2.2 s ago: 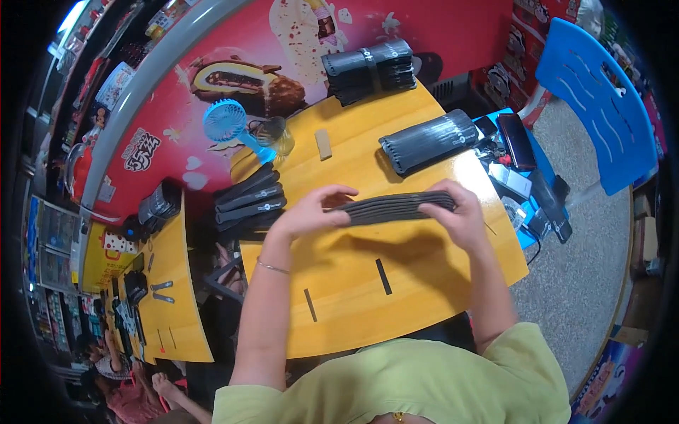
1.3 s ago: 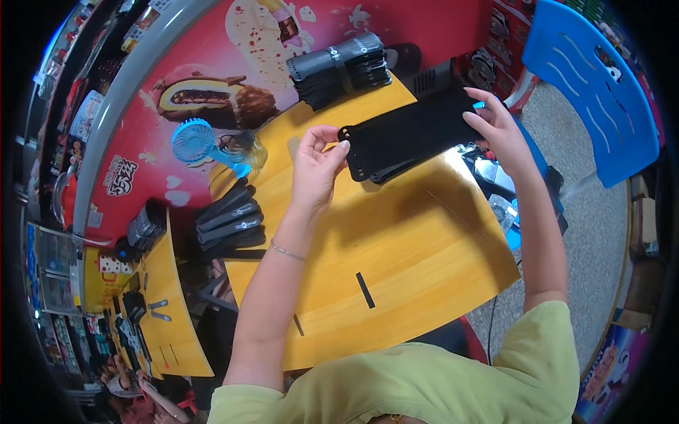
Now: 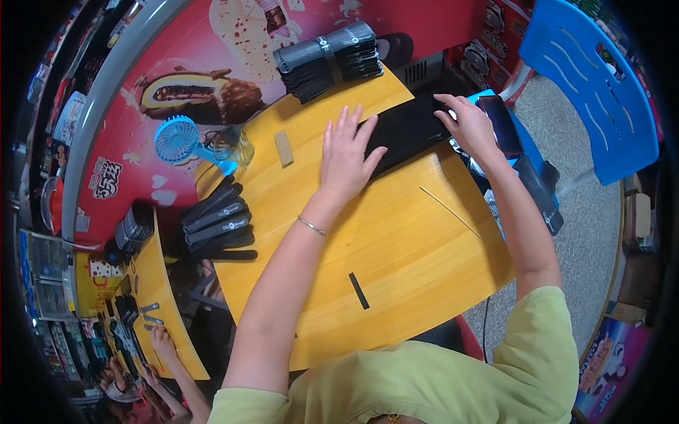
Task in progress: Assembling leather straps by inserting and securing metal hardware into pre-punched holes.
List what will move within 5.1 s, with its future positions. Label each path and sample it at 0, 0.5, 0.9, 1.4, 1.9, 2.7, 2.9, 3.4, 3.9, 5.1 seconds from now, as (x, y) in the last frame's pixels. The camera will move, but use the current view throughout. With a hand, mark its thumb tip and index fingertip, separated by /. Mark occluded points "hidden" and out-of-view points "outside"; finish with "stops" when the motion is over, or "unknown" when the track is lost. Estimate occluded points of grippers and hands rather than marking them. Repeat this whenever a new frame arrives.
narrow bundle of black straps: (227, 254) (227, 254) (227, 254) (227, 254) (227, 254) (227, 254) (227, 254) (227, 254) (241, 257) (173, 350)
left hand: (382, 144)/(372, 116) (391, 153)/(388, 124) (392, 153)/(388, 121) (419, 226)/(423, 228) unknown
right hand: (443, 110)/(443, 95) (438, 117)/(438, 98) (436, 122)/(437, 96) (442, 147)/(447, 125) (393, 257)/(408, 257) (400, 247)/(413, 247) (401, 245)/(414, 246) (349, 249)/(345, 244) (232, 237)/(204, 216) (241, 241)/(210, 216)

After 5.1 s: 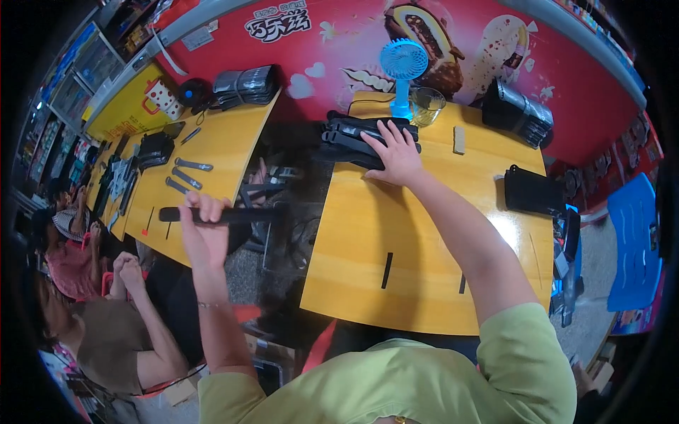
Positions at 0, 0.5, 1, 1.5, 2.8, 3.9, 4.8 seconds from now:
narrow bundle of black straps: (228, 215) (366, 275) (401, 277) (408, 275) outside (408, 276) (391, 277)
thin wooden stick: (535, 255) (535, 255) (535, 255) (504, 260) (490, 259) (450, 322) (446, 312)
left hand: (185, 198)/(198, 202) (346, 257)/(359, 249) (411, 289)/(425, 276) (423, 306)/(423, 271) unknown
right hand: (374, 171)/(368, 130) (388, 300)/(384, 280) (511, 260)/(519, 249) (515, 268)/(516, 260) (501, 267)/(501, 264) (436, 327)/(445, 306) (456, 317)/(454, 302)

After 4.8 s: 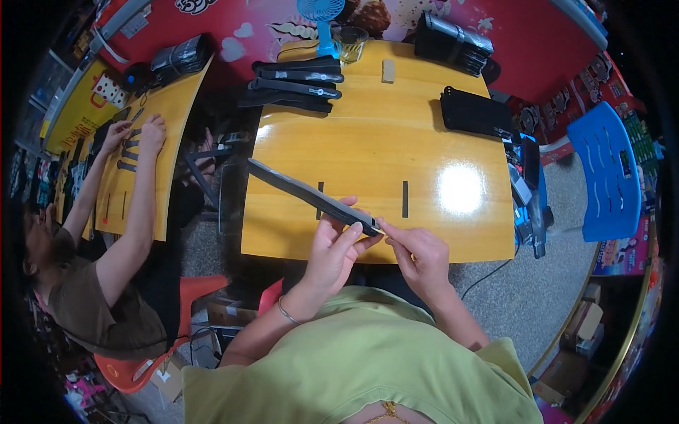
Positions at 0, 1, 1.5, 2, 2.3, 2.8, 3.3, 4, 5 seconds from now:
narrow bundle of black straps: (313, 197) (301, 197) (305, 248) (317, 272) (303, 219) (312, 184) (317, 172) (318, 171) (328, 178)
thin wooden stick: (384, 233) (383, 230) (380, 237) (378, 233) (379, 226) (375, 224) (374, 219) (379, 219) (389, 217)
left hand: (360, 223)/(356, 197) (361, 224)/(350, 194) (360, 229)/(353, 208) (359, 226)/(355, 212) (369, 229)/(357, 205) (370, 223)/(348, 192) (379, 220)/(352, 176) (373, 227)/(364, 199) (377, 230)/(369, 199)
right hand: (396, 238)/(388, 219) (402, 237)/(390, 220) (389, 244)/(379, 229) (386, 238)/(381, 224) (387, 231)/(387, 212) (381, 228)/(377, 214) (383, 222)/(378, 214) (388, 216)/(384, 207) (397, 202)/(396, 197)

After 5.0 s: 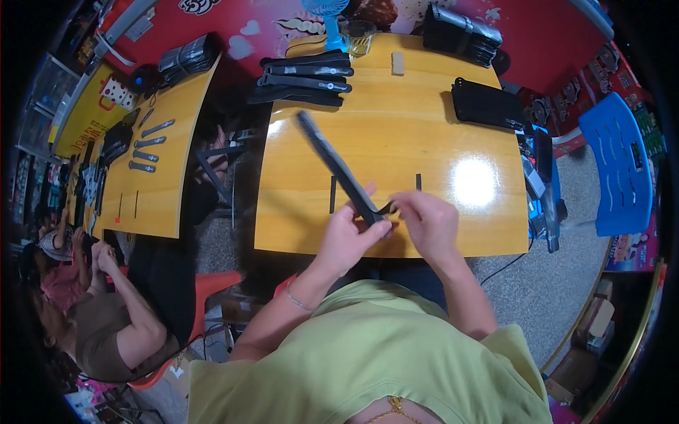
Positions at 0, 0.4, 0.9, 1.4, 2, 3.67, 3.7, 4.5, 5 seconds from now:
narrow bundle of black straps: (339, 173) (338, 180) (355, 177) (326, 237) (320, 178) (297, 187) (295, 187) (289, 222) (308, 153)
thin wooden stick: (402, 211) (406, 210) (385, 226) (533, 96) (443, 150) (374, 215) (374, 215) (366, 220) (365, 202)
black strap with white logo: (343, 170) (339, 176) (358, 174) (490, 94) (436, 115) (446, 118) stops
left hand: (390, 224)/(381, 193) (358, 219)/(361, 214) (362, 209)/(369, 209) (307, 273)/(311, 272) (337, 222)/(346, 204) (362, 206)/(349, 186) (362, 206)/(349, 187) (358, 213)/(340, 197) (360, 198)/(349, 174)
right hand: (409, 195)/(408, 191) (418, 213)/(413, 190) (380, 233)/(377, 209) (519, 98)/(515, 92) (444, 159)/(449, 140) (399, 228)/(380, 206) (399, 227)/(380, 205) (374, 221)/(370, 197) (373, 209)/(370, 198)

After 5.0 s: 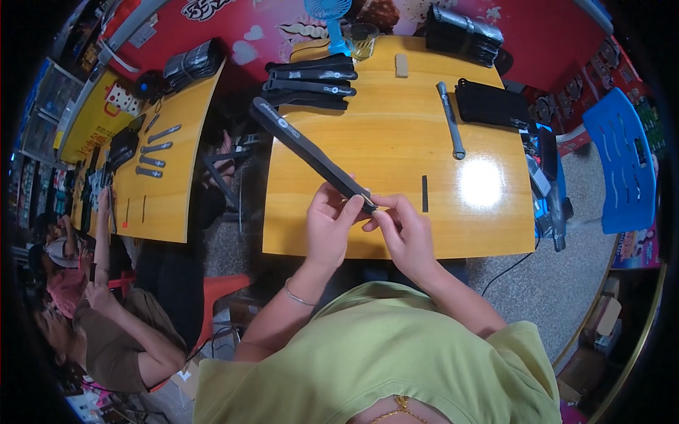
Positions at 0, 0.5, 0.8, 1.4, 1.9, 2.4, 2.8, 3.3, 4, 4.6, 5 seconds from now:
narrow bundle of black straps: (314, 157) (330, 158) (318, 167) (355, 207) (350, 179) (345, 252) (287, 211) (304, 201) (304, 195) (316, 181) (301, 178)
thin wooden stick: (371, 205) (370, 214) (377, 205) (382, 214) (387, 223) (411, 188) (424, 168) (435, 150) (439, 147) (413, 179) (383, 214)
black strap with white logo: hidden hidden hidden (357, 207) (353, 181) (433, 185) (439, 111) (426, 119) (435, 115) stops
left hand: (366, 200)/(355, 177) (370, 219)/(368, 189) (380, 208)/(371, 182) (380, 261)/(381, 244) (362, 210)/(370, 215) (328, 282)/(329, 285) (289, 243)/(306, 250) (319, 238)/(330, 226) (333, 237)/(340, 209) (356, 215)/(355, 187) (359, 201)/(349, 175)
right hand: (379, 211)/(376, 200) (383, 216)/(377, 212) (385, 209)/(382, 203) (412, 192)/(408, 186) (386, 240)/(388, 206) (476, 142)/(470, 136) (489, 96)/(487, 86) (443, 155)/(440, 147) (440, 154)/(446, 143) (434, 174)/(425, 160) (397, 223)/(385, 195)

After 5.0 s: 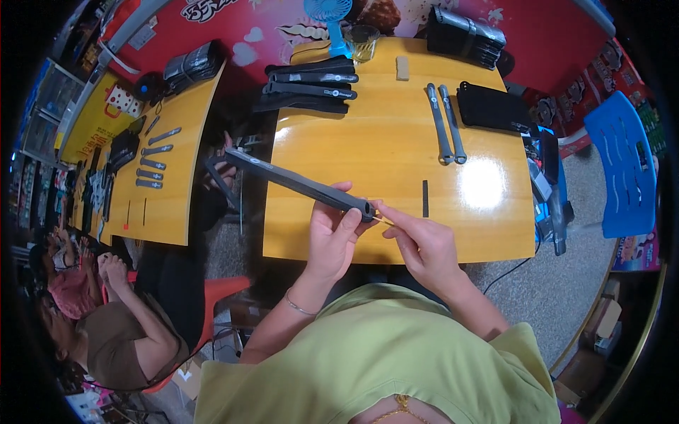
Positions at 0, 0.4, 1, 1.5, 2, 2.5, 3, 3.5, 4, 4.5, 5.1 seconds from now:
narrow bundle of black straps: (302, 184) (293, 192) (284, 224) (302, 173) (324, 171) (311, 176) (379, 199) (333, 183) (355, 236) (293, 213) (307, 202)
thin wooden stick: (384, 222) (380, 223) (373, 220) (365, 212) (366, 219) (376, 214) (412, 181) (418, 210) (489, 99) (448, 130) (416, 154)
black strap with white logo: hidden hidden hidden hidden hidden hidden (386, 199) (335, 183) (428, 159) (415, 74) (403, 120)
left hand: (360, 208)/(350, 182) (359, 210)/(343, 181) (362, 212)/(342, 187) (361, 210)/(349, 172) (367, 223)/(362, 190) (381, 216)/(372, 185) (385, 255)/(391, 240) (356, 214)/(356, 205) (341, 273)/(347, 272) (295, 242)/(310, 244) (315, 228)/(331, 211)
right hand: (398, 230)/(387, 203) (398, 228)/(381, 206) (383, 226)/(377, 203) (377, 216)/(373, 203) (383, 219)/(376, 215) (384, 218)/(385, 213) (420, 186)/(419, 181) (405, 232)/(406, 195) (465, 111)/(460, 103) (449, 89)/(445, 77) (422, 155)/(422, 146)

